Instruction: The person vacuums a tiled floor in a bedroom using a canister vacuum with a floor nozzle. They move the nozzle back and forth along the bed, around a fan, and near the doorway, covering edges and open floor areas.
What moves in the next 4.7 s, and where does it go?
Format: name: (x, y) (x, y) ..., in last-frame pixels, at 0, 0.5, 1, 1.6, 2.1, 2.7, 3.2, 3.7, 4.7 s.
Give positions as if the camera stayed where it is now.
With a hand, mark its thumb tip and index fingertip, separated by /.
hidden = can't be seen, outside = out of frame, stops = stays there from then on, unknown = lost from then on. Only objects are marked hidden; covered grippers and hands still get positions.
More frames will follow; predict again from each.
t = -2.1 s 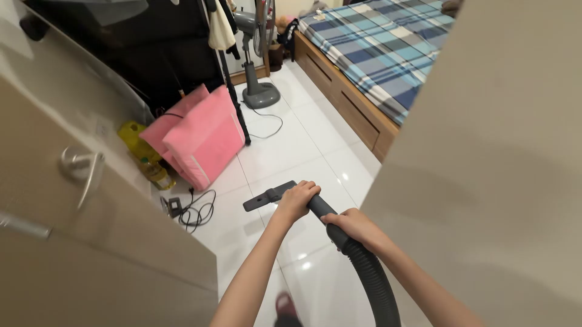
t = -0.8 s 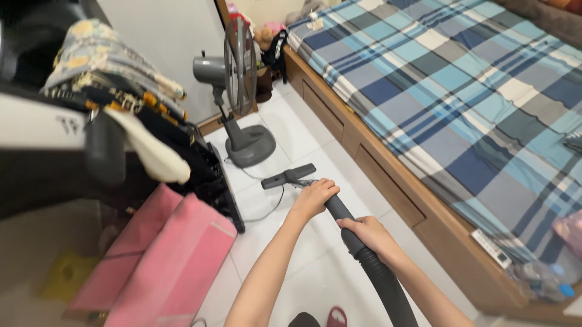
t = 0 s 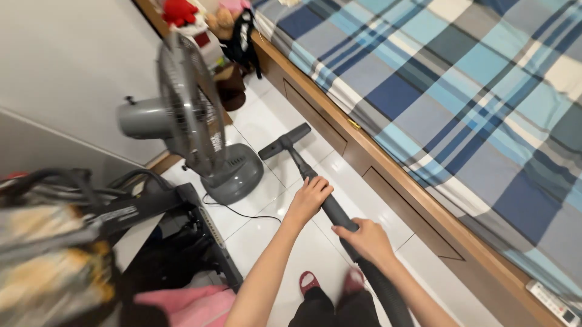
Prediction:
grey vacuum wand with floor nozzle and hose: (315, 184) (331, 177) (320, 161) (285, 125) (293, 126) (311, 146) (278, 102) (281, 113) (348, 182)
left hand: (319, 196)/(327, 192) (343, 207)/(355, 204) (332, 193)/(342, 187) (290, 155)/(301, 148) (299, 156)/(308, 149) (318, 178)/(329, 172) (282, 127)/(289, 120) (285, 142)/(295, 134) (357, 213)/(369, 208)
right hand: (332, 231)/(344, 234) (367, 225)/(376, 232) (354, 201)/(360, 203) (305, 156)/(313, 161) (314, 156)/(322, 163) (336, 180)/(346, 189) (299, 125)/(310, 130) (303, 140)/(313, 145) (387, 221)/(398, 230)

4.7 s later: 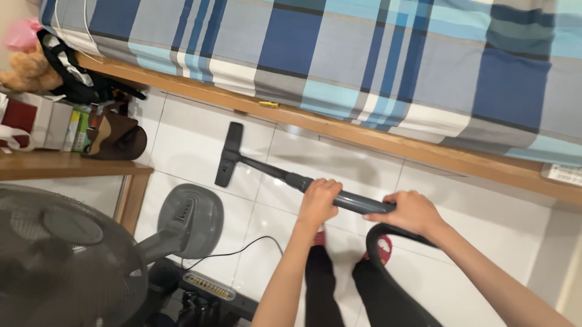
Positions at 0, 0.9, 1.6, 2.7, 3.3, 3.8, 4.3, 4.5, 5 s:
grey vacuum wand with floor nozzle and hose: (298, 183) (253, 167) (425, 238) (274, 186) (417, 223) (527, 266) (432, 237) (413, 235) (435, 280)
left hand: (330, 203)/(340, 190) (277, 191)/(283, 178) (458, 263)/(473, 249) (296, 207)/(299, 201) (440, 245)/(449, 239) (580, 304)/outside (472, 264)/(484, 260) (453, 266)/(458, 259) (460, 309)/(479, 303)
right hand: (364, 221)/(382, 213) (302, 200)/(318, 194) (537, 307)/(543, 300) (332, 222)/(343, 210) (512, 276)/(518, 258) outside (548, 311)/(554, 307) (514, 310)/(519, 299) outside

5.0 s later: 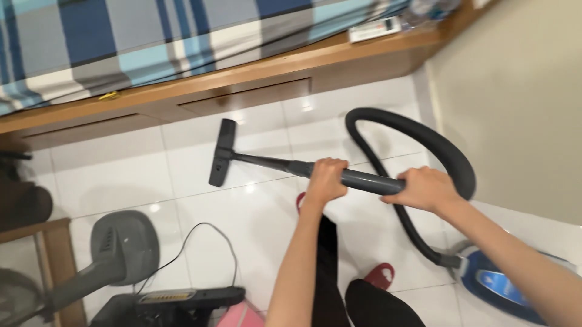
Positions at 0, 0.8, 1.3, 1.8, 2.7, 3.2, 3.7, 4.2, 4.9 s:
grey vacuum wand with floor nozzle and hose: (301, 169) (422, 261) (353, 216) (379, 268) (340, 237) (361, 265) (388, 310) (287, 235) (379, 293)
left hand: (338, 185)/(349, 171) (406, 275)/(416, 261) (276, 272)/(282, 262) outside/(326, 321) (257, 301)/(263, 294) (281, 310)/(287, 302) outside outside outside
right hand: (377, 202)/(396, 190) outside (363, 286)/(372, 288) outside (371, 312)/(386, 310) outside outside (320, 283)/(339, 277) outside

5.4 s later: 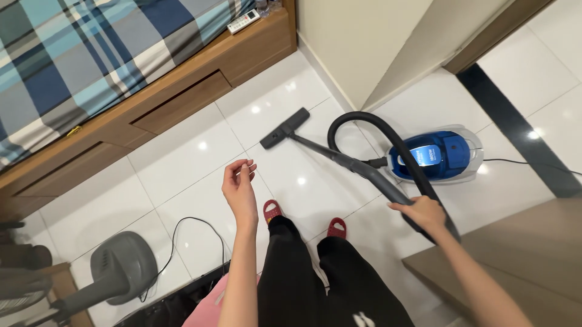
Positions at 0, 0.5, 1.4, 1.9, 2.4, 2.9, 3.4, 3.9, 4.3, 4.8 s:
grey vacuum wand with floor nozzle and hose: (349, 163) (293, 134) (345, 149) (364, 144) (322, 96) (323, 91) (360, 141) (359, 120) (341, 136) (330, 106)
left hand: (244, 168)/(247, 163) (183, 143)/(187, 137) (236, 147)/(240, 143) (257, 149)/(260, 144) (192, 99)/(195, 94) (200, 92)/(203, 88) (292, 109)/(295, 104) (238, 104)/(241, 100) (246, 74)/(250, 70) (208, 97)/(211, 93)
right hand: (387, 205)/(405, 209) (310, 175)/(325, 185) (373, 192)/(392, 200) (394, 187)/(414, 191) (342, 132)/(362, 140) (346, 127)/(363, 136) (393, 189)/(410, 197) (379, 161)/(396, 173) (367, 184)/(383, 192) (345, 148)/(360, 159)

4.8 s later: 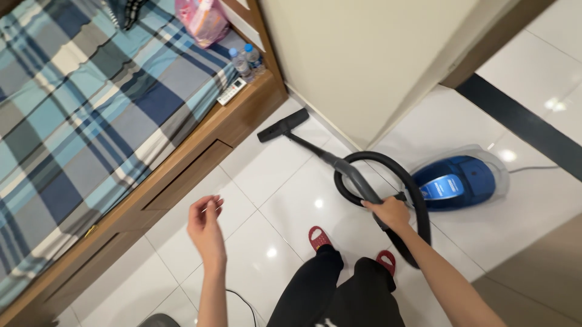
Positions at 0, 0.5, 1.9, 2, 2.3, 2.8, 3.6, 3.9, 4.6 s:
grey vacuum wand with floor nozzle and hose: (335, 162) (334, 169) (365, 213) (338, 218) (285, 237) (281, 236) (369, 191) (352, 194) (248, 270)
left hand: (211, 204)/(213, 198) (206, 219)/(207, 213) (291, 221)/(292, 214) (275, 232)/(276, 226) (236, 294)/(234, 288) outside (389, 209)/(370, 196) (389, 187)/(365, 167) (280, 254)/(268, 241)
right hand: (360, 206)/(378, 211) (361, 212)/(378, 214) (433, 234)/(442, 219) (400, 227)/(407, 211) (337, 230)/(342, 213) (329, 227)/(332, 210) (426, 171)/(410, 157) (407, 170)/(393, 156) (284, 254)/(279, 240)

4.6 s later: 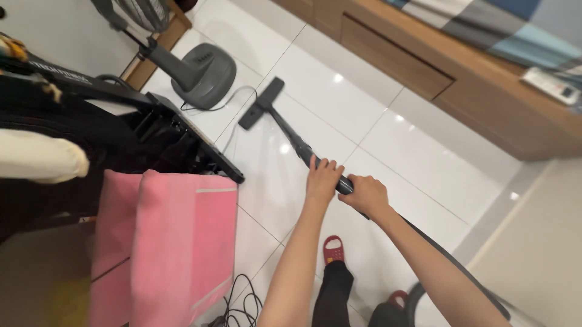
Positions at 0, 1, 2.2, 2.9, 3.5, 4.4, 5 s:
grey vacuum wand with floor nozzle and hose: (307, 155) (304, 161) (357, 215) (262, 156) (319, 182) (278, 177) (267, 160)
left hand: (328, 186)/(340, 171) (324, 197)/(334, 182) (409, 262)/(405, 250) (291, 188)/(292, 185) (355, 219)/(357, 213) (298, 219)/(307, 208) (286, 197)/(293, 190)
right hand: (338, 197)/(348, 185) (337, 208)/(345, 200) (420, 279)/(438, 274) (306, 196)/(317, 195) (370, 233)/(383, 228) (309, 236)/(321, 231) (292, 211)/(308, 208)

